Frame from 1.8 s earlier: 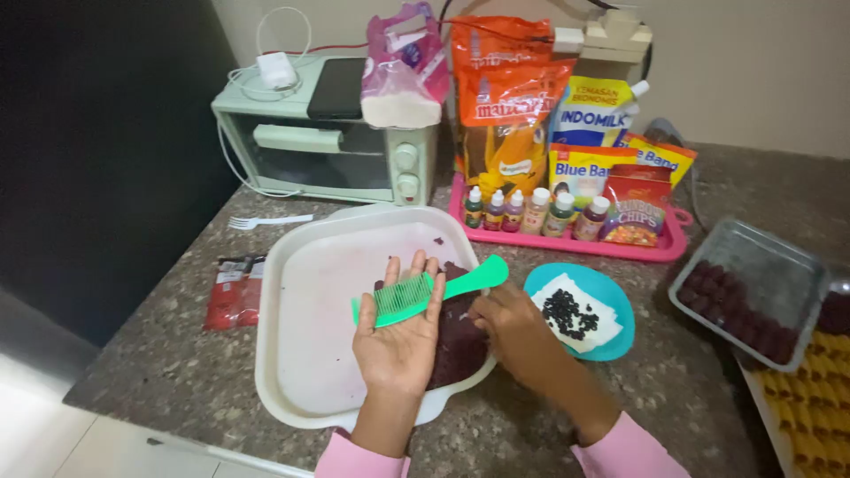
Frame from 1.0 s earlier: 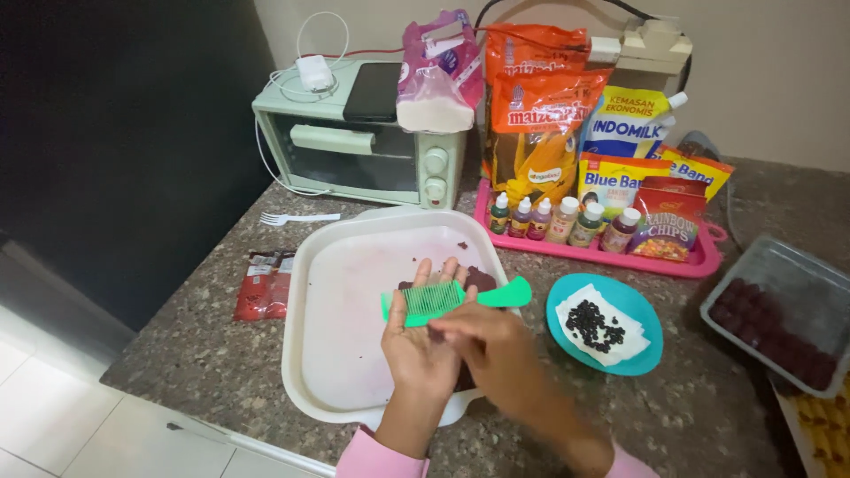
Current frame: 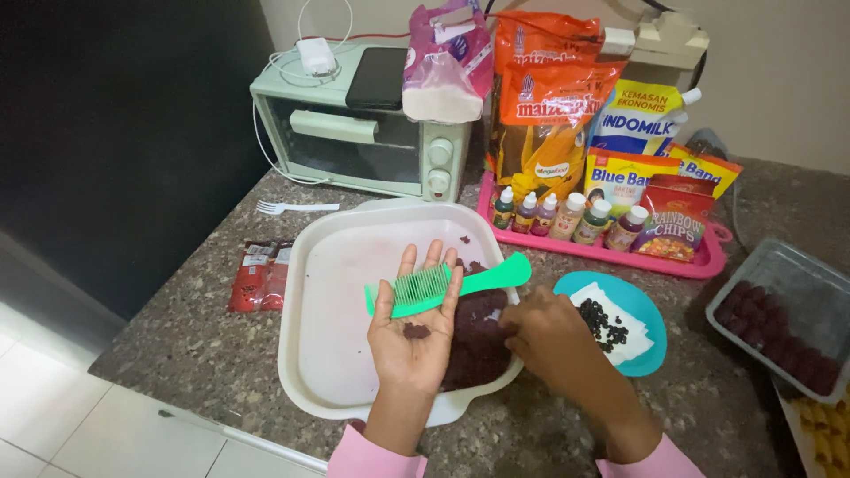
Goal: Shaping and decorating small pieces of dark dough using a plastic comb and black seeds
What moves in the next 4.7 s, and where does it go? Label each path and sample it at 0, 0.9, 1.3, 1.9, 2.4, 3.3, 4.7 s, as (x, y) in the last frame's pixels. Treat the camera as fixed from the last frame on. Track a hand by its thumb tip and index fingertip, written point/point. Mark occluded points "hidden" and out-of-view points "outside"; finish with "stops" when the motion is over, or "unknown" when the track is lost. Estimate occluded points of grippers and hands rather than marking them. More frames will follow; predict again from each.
green plastic comb: (446, 287) (459, 291) (470, 292) (473, 297) (440, 282) (441, 285) (465, 293)
small piece of dark dough: (416, 331) (428, 334) (434, 337) (420, 334) (410, 331) (412, 333) hidden
left hand: (385, 279)/(411, 248) (400, 279)/(428, 249) (411, 278)/(444, 247) (429, 284)/(451, 251) (378, 276)/(404, 241) (384, 280)/(407, 247) (415, 280)/(443, 247)
right hand: (512, 343)/(507, 334) (481, 319)/(483, 314) (445, 330)/(438, 329) (437, 339)/(426, 332) (496, 304)/(479, 295) (502, 317)/(491, 326) (425, 337)/(422, 337)

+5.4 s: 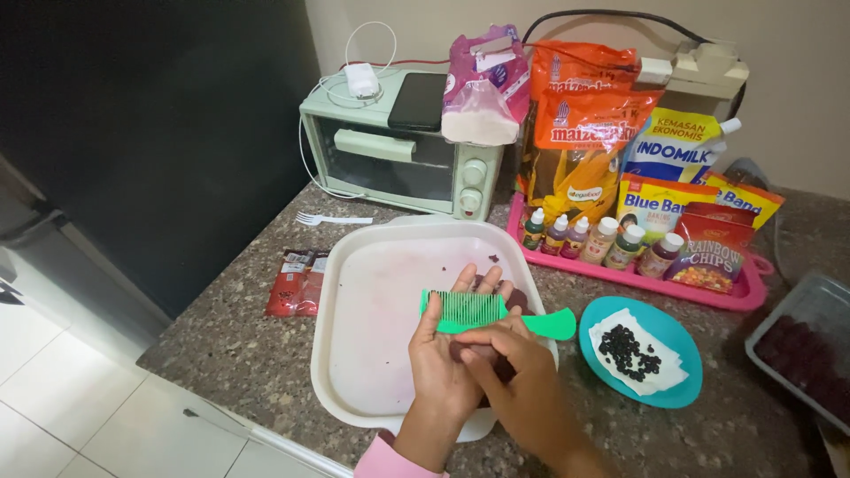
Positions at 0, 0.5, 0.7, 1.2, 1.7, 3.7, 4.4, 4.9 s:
green plastic comb: (497, 313) (496, 314) (498, 316) (499, 315) (498, 314) (450, 314) (448, 313) (441, 312)
right hand: (469, 348)/(456, 343) (459, 359)/(450, 345) (460, 361)/(450, 355) (458, 358)/(448, 351) (468, 355)/(457, 344) (459, 301)/(451, 246) (454, 268)/(453, 221) (456, 312)/(456, 262)

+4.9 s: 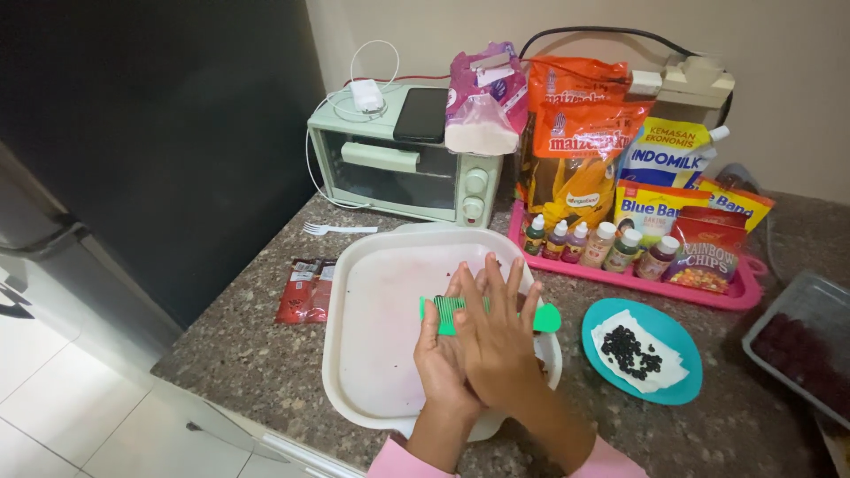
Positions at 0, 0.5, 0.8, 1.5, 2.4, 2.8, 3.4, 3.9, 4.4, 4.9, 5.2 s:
green plastic comb: (448, 316) (444, 317) (441, 316) (449, 318) (448, 316) (444, 313) (488, 329) (495, 321) (454, 317) (451, 320) (475, 333)
small piece of dark dough: hidden hidden hidden (469, 362) hidden hidden hidden (467, 308) (467, 319) (470, 315) (471, 312)
left hand: (436, 302)/(474, 277) (433, 302)/(472, 273) (431, 302)/(474, 270) (430, 304)/(480, 294) (433, 297)/(477, 261) (435, 298)/(475, 265) (440, 299)/(478, 266) (437, 302)/(476, 274) (436, 300)/(476, 273) (439, 299)/(490, 272) (441, 297)/(484, 262)
right hand: (462, 314)/(461, 267) (448, 294)/(459, 247) (444, 273)/(460, 231) (460, 276)/(467, 238) (451, 251)/(456, 221) (449, 271)/(449, 239) (455, 238)/(455, 213) (463, 316)/(463, 292) (463, 325)/(460, 313) (444, 271)/(443, 260) (448, 254)/(451, 247)

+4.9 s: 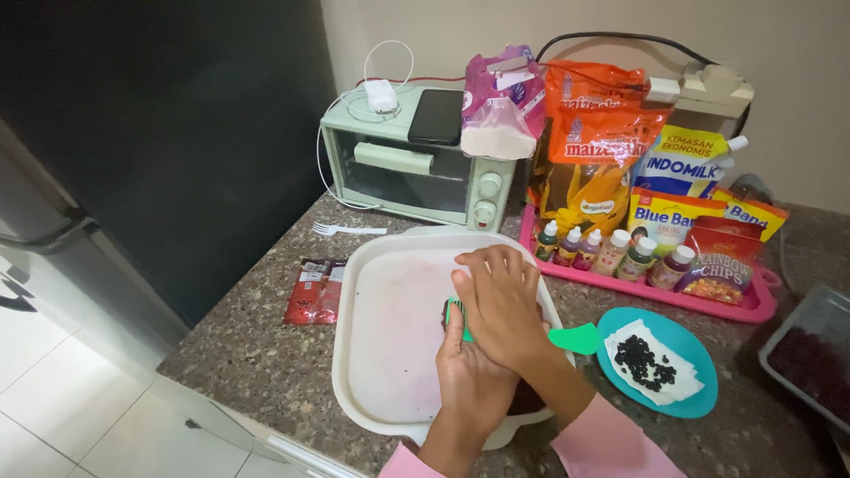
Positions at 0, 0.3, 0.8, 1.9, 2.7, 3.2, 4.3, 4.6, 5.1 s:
green plastic comb: (466, 325) (492, 339) (516, 331) (528, 334) (526, 326) (534, 335) (565, 362) stops
small piece of dark dough: (485, 320) (487, 318) (489, 313) (497, 319) (487, 315) (494, 317) (526, 331) stops
left hand: (454, 304)/(506, 277) (458, 302)/(502, 268) (465, 303)/(503, 278) (477, 304)/(507, 290) (465, 305)/(501, 283) (474, 304)/(511, 289) (513, 314)/(549, 309) stops
right hand: (461, 276)/(458, 264) (464, 258)/(466, 251) (515, 264)/(500, 250) (496, 333)/(502, 302) (512, 338)/(503, 314) (569, 311)/(559, 295) (674, 350)/(665, 357) (679, 356)/(663, 366) (673, 357)/(662, 360)

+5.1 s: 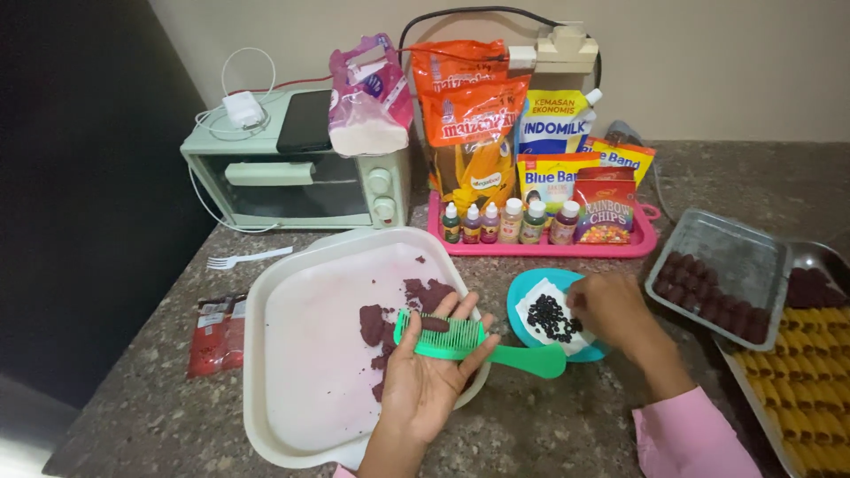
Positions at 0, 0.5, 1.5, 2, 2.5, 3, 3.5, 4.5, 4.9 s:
green plastic comb: (477, 344) (477, 344) (444, 343) (458, 346) (484, 345) (484, 345) (488, 348) (468, 352) (477, 343)
small piece of dark dough: (434, 324) (436, 325) (443, 326) (446, 326) (444, 325) (446, 324) (451, 327) stops
left hand: (414, 312)/(456, 295) (415, 313)/(457, 295) (430, 312)/(467, 314) (430, 312)/(466, 303) (427, 312)/(465, 297) (429, 312)/(467, 297) (431, 312)/(470, 298) (444, 315)/(481, 313) (436, 313)/(470, 312)
right hand: (583, 307)/(575, 312) (579, 303)/(571, 310) (439, 326)/(443, 330) (458, 317)/(453, 315) (593, 309)/(577, 320) (590, 314)/(578, 321) (537, 292)/(538, 295) (455, 322)/(451, 321) (444, 336)/(441, 322)

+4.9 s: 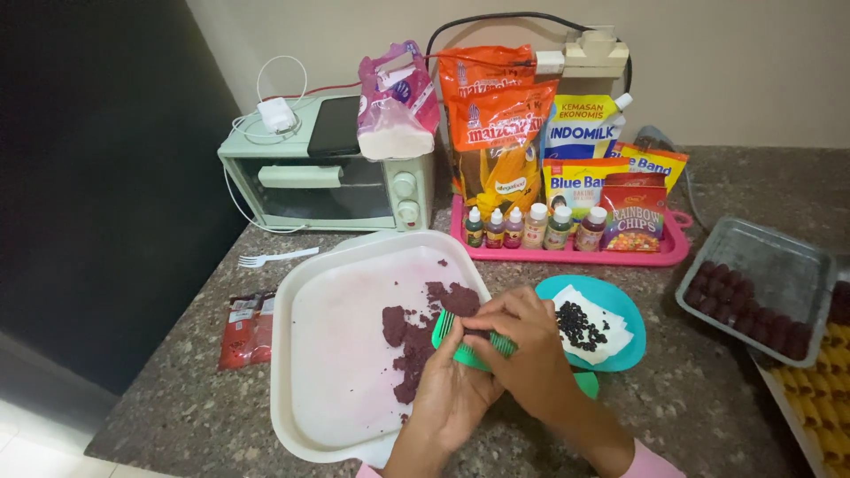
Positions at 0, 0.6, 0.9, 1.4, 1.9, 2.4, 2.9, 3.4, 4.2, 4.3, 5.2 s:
green plastic comb: (497, 348) (498, 344) (500, 345) (499, 345) (471, 345) (477, 332) (484, 338) (482, 344) (499, 341) stops
small piece of dark dough: (475, 332) (468, 329) (469, 327) (468, 330) (458, 327) (440, 326) (455, 325) (480, 315) (764, 290) stops
left hand: (457, 317)/(490, 317) (443, 313)/(483, 303) (445, 314)/(482, 299) (444, 315)/(484, 297) (433, 316)/(471, 293) (416, 318)/(449, 289) (430, 317)/(469, 290) (434, 315)/(472, 293) (445, 306)/(483, 292) (445, 304)/(482, 291) (451, 304)/(490, 289)
right hand: (464, 339)/(462, 326) (465, 343)/(466, 318) (465, 341)/(466, 319) (463, 342)/(464, 319) (467, 339)/(466, 319) (468, 352)/(447, 330) (467, 338)/(462, 313) (490, 326)/(489, 310) (784, 280)/(786, 279) (778, 283)/(777, 281) (761, 288)/(754, 288)

